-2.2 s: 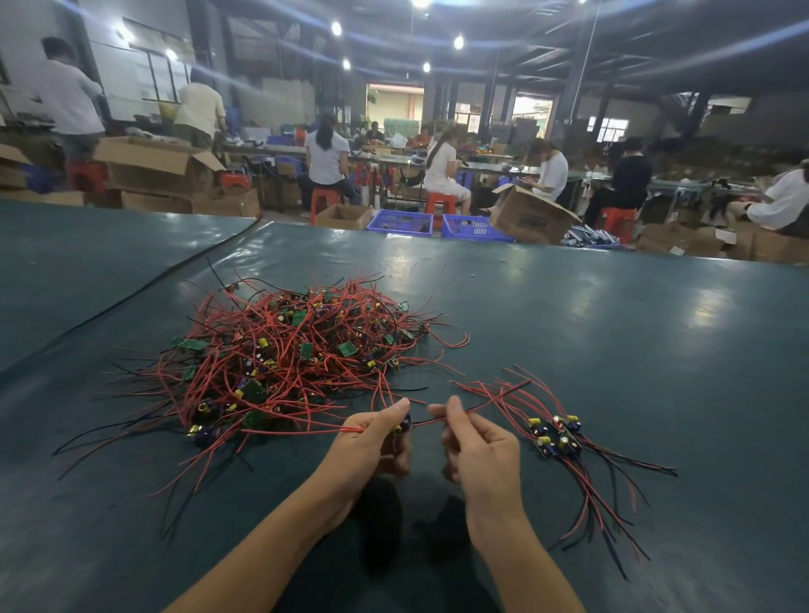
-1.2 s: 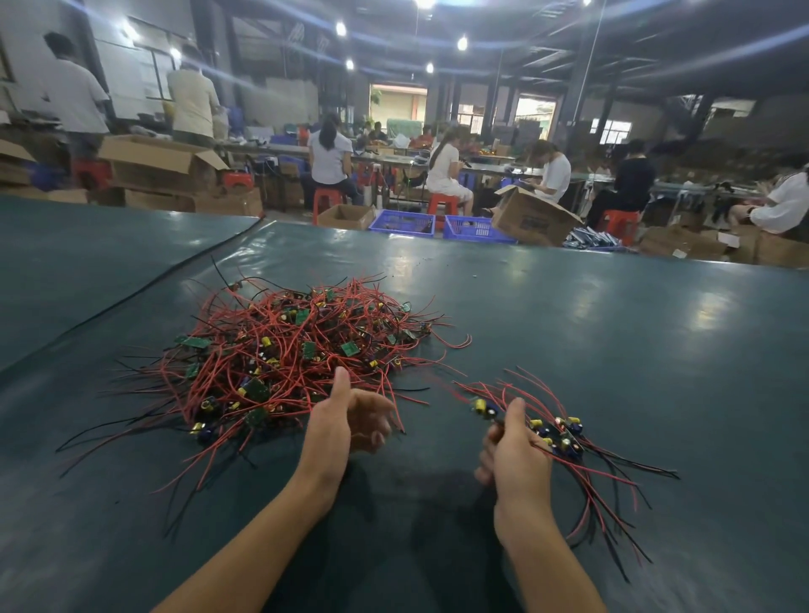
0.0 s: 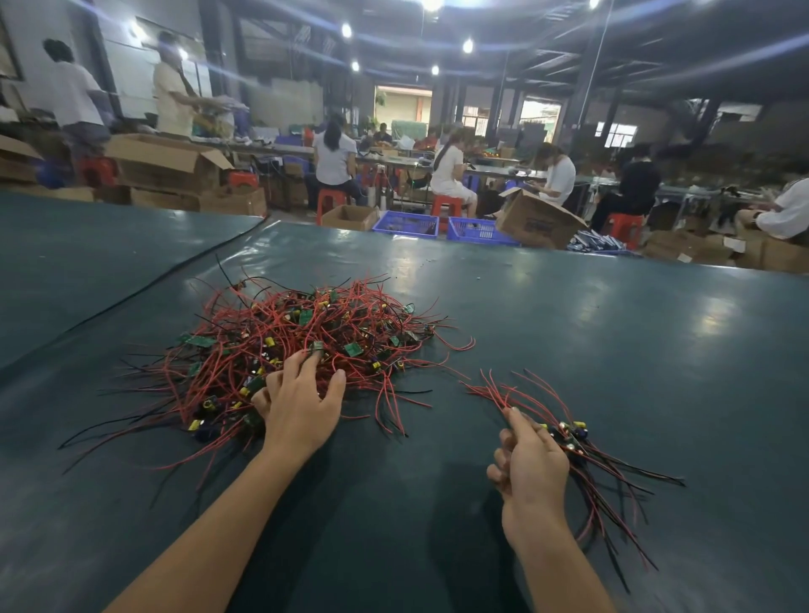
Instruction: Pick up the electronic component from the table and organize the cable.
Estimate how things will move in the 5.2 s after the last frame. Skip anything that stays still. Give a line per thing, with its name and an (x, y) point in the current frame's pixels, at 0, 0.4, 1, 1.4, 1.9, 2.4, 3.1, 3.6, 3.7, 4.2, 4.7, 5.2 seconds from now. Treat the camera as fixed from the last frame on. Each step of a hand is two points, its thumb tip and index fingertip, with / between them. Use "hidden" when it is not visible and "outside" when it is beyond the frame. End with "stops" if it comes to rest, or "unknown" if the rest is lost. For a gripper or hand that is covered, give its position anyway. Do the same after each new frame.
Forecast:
small circuit board with red and black wires: hidden hidden hidden (431, 469) (437, 471) (425, 464) (427, 413) (432, 417) (427, 424) (429, 430) (417, 436) (403, 441)
left hand: (338, 368)/(316, 350) (323, 365)/(306, 337) (458, 461)/(474, 441) (387, 410)/(402, 418) (413, 415)/(393, 369) (439, 467)/(443, 446) (434, 431)/(434, 391) (427, 415)/(425, 436) (422, 408)/(435, 420) (426, 411)/(438, 422) (435, 422)/(444, 448) (427, 420)/(435, 453)
right hand: (503, 409)/(505, 414) (502, 411)/(504, 416) (446, 423)/(434, 424) (449, 406)/(430, 458) (457, 430)/(475, 433) (470, 454)/(455, 449) (430, 418)/(415, 422) (447, 407)/(424, 399) (433, 413)/(410, 410) (430, 412)/(412, 417) (428, 413)/(410, 428) (489, 396)/(471, 403)

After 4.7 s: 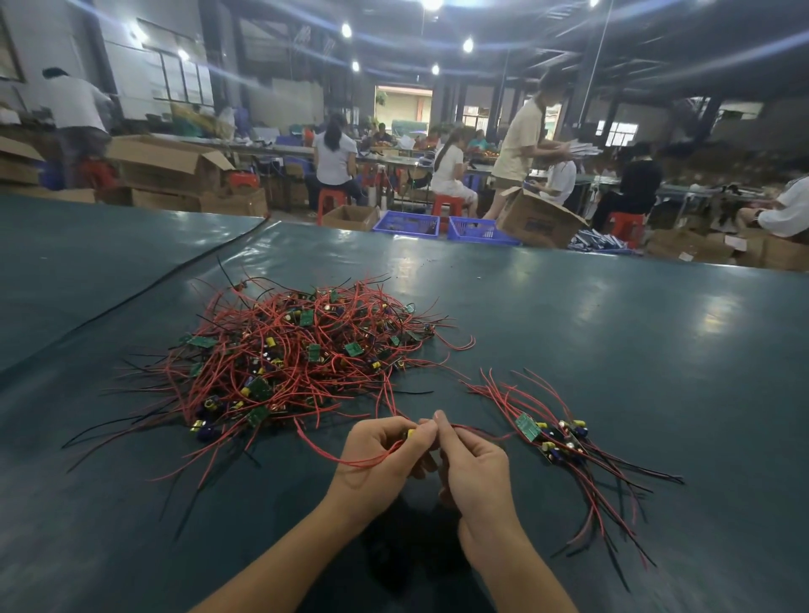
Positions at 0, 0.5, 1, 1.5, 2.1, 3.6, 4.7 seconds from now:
small circuit board with red and black wires: (417, 435) (404, 441) (407, 441) (402, 414) (401, 407) (419, 443) (420, 440)
left hand: (436, 422)/(444, 447) (428, 419)/(435, 452) (430, 421)/(432, 457) (425, 407)/(429, 428) (404, 385)/(414, 430) (432, 416)/(428, 452) (432, 418)/(429, 453)
right hand: (428, 412)/(411, 427) (489, 395)/(472, 402) (436, 407)/(418, 426) (516, 385)/(495, 390) (499, 386)/(449, 408) (430, 410)/(411, 429) (428, 398)/(404, 429)

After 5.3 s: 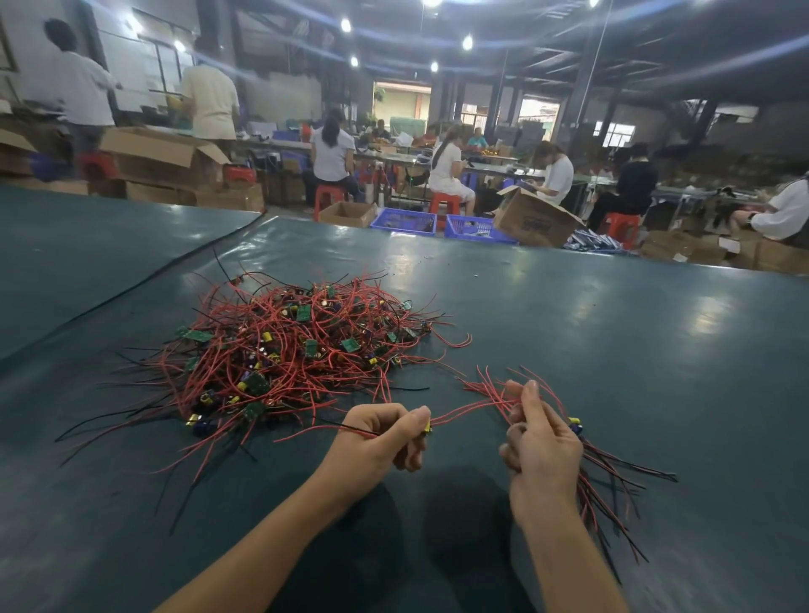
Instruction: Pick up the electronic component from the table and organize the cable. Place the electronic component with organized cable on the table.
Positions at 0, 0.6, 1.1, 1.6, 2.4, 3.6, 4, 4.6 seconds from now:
small circuit board with red and black wires: (422, 428) (486, 410) hidden hidden hidden hidden hidden (503, 423)
small circuit board with red and black wires: (310, 348) (310, 348) (310, 348) (310, 348) (320, 347) (471, 403) (444, 403) (409, 420)
left hand: (432, 410)/(426, 447) (388, 379)/(416, 417) (330, 380)/(325, 356) (341, 365)/(320, 350) (342, 367)/(328, 344) (449, 449)/(460, 435) (413, 383)/(426, 377) (413, 388)/(422, 412)
right hand: (524, 377)/(500, 386) (510, 381)/(486, 439) (510, 397)/(491, 398) (490, 400)/(476, 398) (483, 402)/(476, 400) (473, 397)/(470, 406) (450, 399)/(443, 404) (426, 415)/(411, 424)

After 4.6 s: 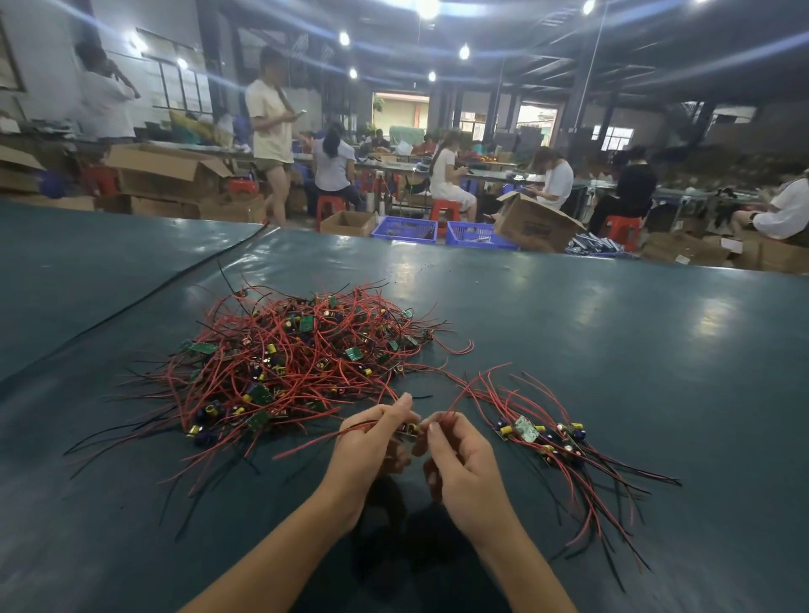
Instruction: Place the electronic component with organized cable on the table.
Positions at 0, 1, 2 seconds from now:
small circuit board with red and black wires: (410, 430) (420, 447) (411, 430)
left hand: (415, 397)/(424, 421) (436, 418)/(434, 458) (427, 417)/(422, 455)
right hand: (428, 423)/(413, 433) (439, 415)/(412, 435) (480, 404)/(462, 424)

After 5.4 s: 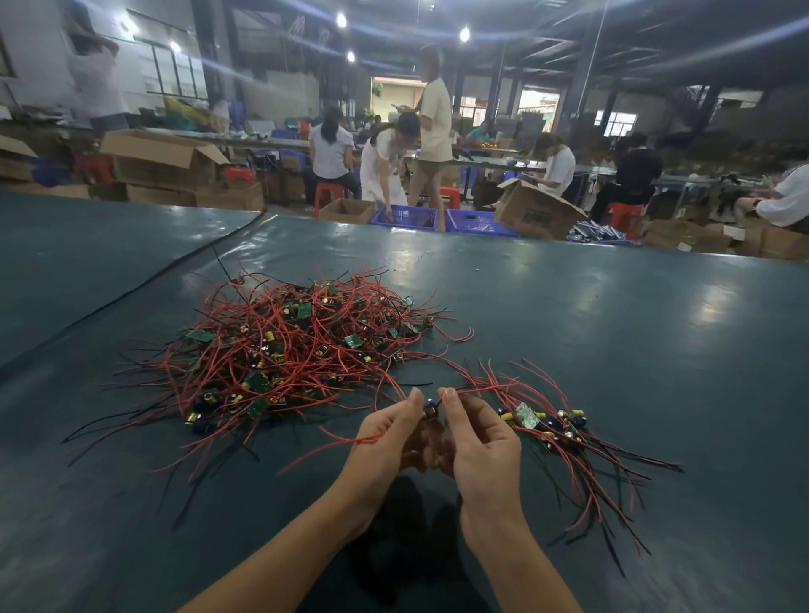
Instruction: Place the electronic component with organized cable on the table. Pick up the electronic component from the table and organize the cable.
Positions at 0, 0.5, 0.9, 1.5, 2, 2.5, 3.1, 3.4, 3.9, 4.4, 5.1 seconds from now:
small circuit board with red and black wires: (431, 409) (432, 424) (433, 423) (431, 421) (437, 429) (430, 421) (480, 405) (508, 410) (508, 410) hidden hidden
small circuit board with red and black wires: hidden hidden hidden hidden hidden hidden hidden hidden hidden (353, 383) (441, 412)
left hand: (430, 390)/(447, 434) (442, 410)/(440, 443) (431, 409)/(439, 442) (437, 406)/(440, 435) (445, 416)/(446, 443) (435, 404)/(437, 441) (373, 360)/(408, 409) (347, 358)/(356, 379) (290, 394)/(279, 370) (359, 394)/(366, 353) (451, 451)/(441, 447)
right hand: (439, 391)/(431, 397) (435, 397)/(425, 408) (469, 390)/(463, 381) (440, 385)/(423, 413) (522, 378)/(508, 377) (451, 388)/(441, 449) (498, 379)/(477, 432) (547, 396)/(504, 403) (524, 390)/(498, 395) (515, 390)/(491, 393) (449, 388)/(431, 397)

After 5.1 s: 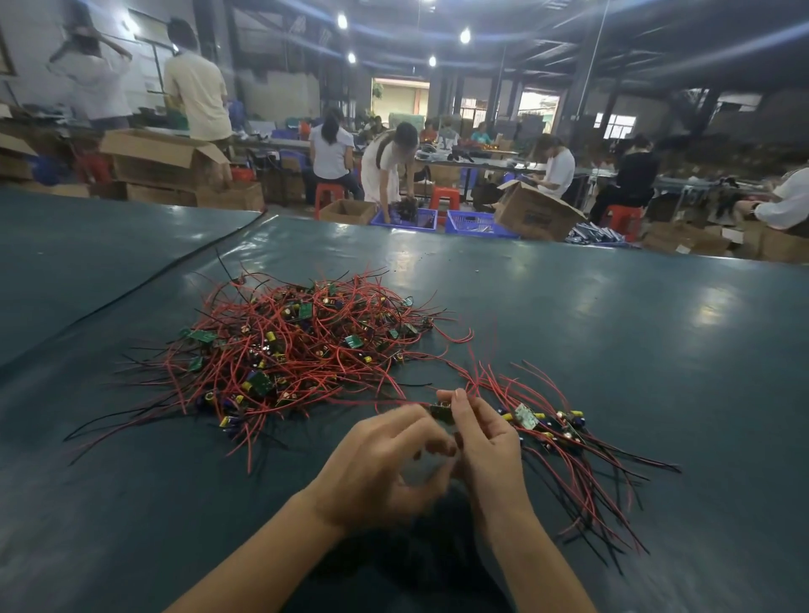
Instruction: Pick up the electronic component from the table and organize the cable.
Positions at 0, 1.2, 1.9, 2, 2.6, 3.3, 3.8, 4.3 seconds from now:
small circuit board with red and black wires: (441, 412) (432, 429) (430, 425) (427, 425) (399, 394) (423, 427) (437, 405) (429, 406)
left hand: (452, 451)/(441, 447) (446, 411)/(431, 456) (439, 408)/(429, 453) (438, 409)/(426, 453) (401, 376)/(412, 399) (427, 391)/(436, 443) (420, 412)/(429, 419) (426, 399)/(442, 421)
right hand: (450, 388)/(431, 397) (501, 392)/(480, 393) (452, 391)/(435, 404) (477, 387)/(460, 396) (519, 374)/(499, 388) (428, 402)/(405, 423) (435, 398)/(435, 408) (432, 394)/(421, 414)

